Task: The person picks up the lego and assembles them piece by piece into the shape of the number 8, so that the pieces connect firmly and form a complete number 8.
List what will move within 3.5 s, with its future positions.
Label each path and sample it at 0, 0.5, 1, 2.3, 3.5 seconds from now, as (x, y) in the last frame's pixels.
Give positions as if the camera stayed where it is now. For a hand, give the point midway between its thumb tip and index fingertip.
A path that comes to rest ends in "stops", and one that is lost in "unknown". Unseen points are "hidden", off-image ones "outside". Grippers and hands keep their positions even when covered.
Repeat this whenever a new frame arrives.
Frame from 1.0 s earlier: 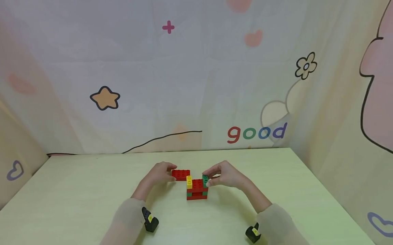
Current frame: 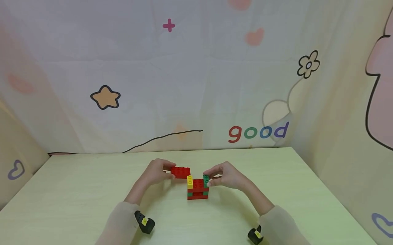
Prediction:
red rectangular lego brick: (181, 172) (183, 168) (192, 171) (199, 176) (198, 177)
left hand: (179, 167) (181, 164) (189, 168) (195, 171) (195, 172)
right hand: (207, 175) (207, 174) (209, 168) (208, 170) (208, 171)

